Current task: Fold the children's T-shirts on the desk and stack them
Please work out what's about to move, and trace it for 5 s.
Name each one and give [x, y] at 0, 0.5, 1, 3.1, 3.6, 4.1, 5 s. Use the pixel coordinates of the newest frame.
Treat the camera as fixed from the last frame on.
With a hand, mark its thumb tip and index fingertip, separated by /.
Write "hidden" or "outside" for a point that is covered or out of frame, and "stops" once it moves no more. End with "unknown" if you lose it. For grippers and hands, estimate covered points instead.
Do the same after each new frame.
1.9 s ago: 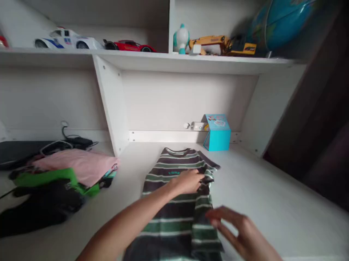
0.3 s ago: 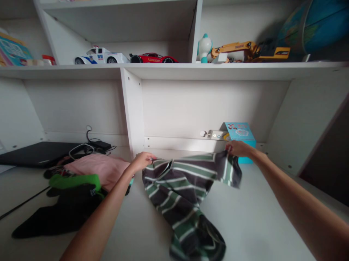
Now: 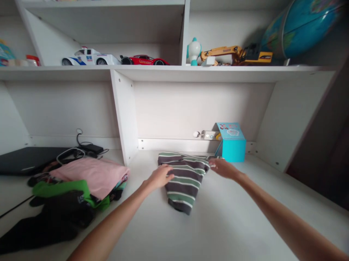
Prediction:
green and dark striped T-shirt: [183, 179] [185, 175] [185, 183] [193, 209] [192, 196] [190, 202] [191, 199]
left hand: [173, 176]/[175, 170] [178, 202]/[179, 206] [186, 178]/[180, 176] [173, 165]/[174, 161] [173, 158]/[169, 162] [168, 170]/[166, 168] [183, 164]/[180, 160]
right hand: [211, 168]/[209, 166] [188, 212]/[187, 197] [195, 199]/[195, 191] unknown

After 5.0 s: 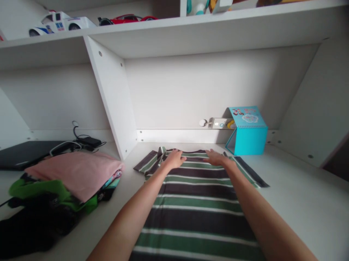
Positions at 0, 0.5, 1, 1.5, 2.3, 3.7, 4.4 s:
green and dark striped T-shirt: [195, 197] [195, 200] [193, 197] [194, 226] [191, 227] [196, 225] [191, 213]
right hand: [204, 159]/[205, 153] [199, 159]/[203, 152] [198, 161]/[202, 152] [224, 234]/[225, 205] unknown

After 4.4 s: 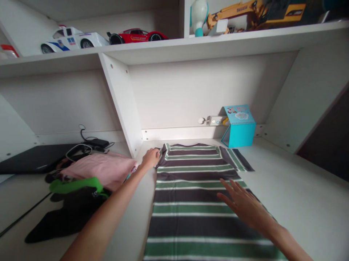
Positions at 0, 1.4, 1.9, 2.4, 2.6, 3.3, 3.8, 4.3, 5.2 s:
green and dark striped T-shirt: [196, 194] [204, 187] [211, 188] [210, 182] [208, 184] [210, 186] [210, 187] [199, 190] [200, 195]
left hand: [158, 155]/[159, 154] [166, 134]/[166, 131] [188, 137]/[187, 136] [180, 156]/[179, 150] [180, 155]/[179, 150] [181, 156]/[179, 151] [180, 156]/[183, 150] [178, 154]/[179, 147] [210, 155]/[206, 150]

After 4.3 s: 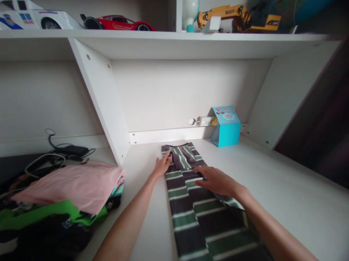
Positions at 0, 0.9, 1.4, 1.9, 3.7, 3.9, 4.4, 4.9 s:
green and dark striped T-shirt: [197, 197] [194, 200] [193, 194] [195, 196] [204, 215] [197, 186] [192, 183] [194, 155]
left hand: [171, 158]/[172, 151] [204, 157]/[199, 152] [200, 158]/[194, 148] [178, 153]/[175, 156] [194, 254]/[202, 251] [179, 168]/[179, 165] [169, 158]/[170, 155] [169, 141]/[170, 137]

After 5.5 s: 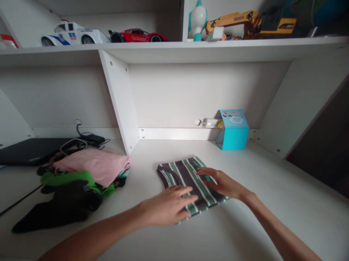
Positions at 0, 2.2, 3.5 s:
green and dark striped T-shirt: [191, 185] [288, 190] [288, 190]
pink T-shirt: [95, 165] [95, 165] [170, 185]
left hand: [188, 211]/[196, 196] [141, 175]/[144, 172] [157, 168]/[158, 168]
right hand: [206, 182]/[197, 176] [215, 201]/[214, 194] [217, 203]/[213, 194]

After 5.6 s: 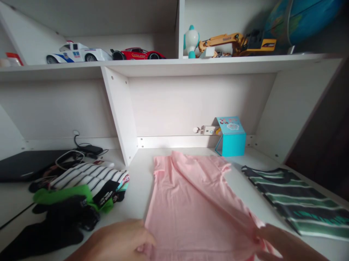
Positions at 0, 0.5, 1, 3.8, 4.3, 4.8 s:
pink T-shirt: [196, 207] [191, 203] [186, 199] [210, 199] [209, 196] [210, 195]
left hand: [148, 246]/[147, 253] [166, 173]/[162, 165] [165, 173]/[164, 166] [182, 157]/[183, 155] [185, 170]/[184, 163] [184, 169]/[186, 163]
right hand: [256, 241]/[252, 233] [224, 210]/[219, 194] [207, 173]/[207, 165] unknown

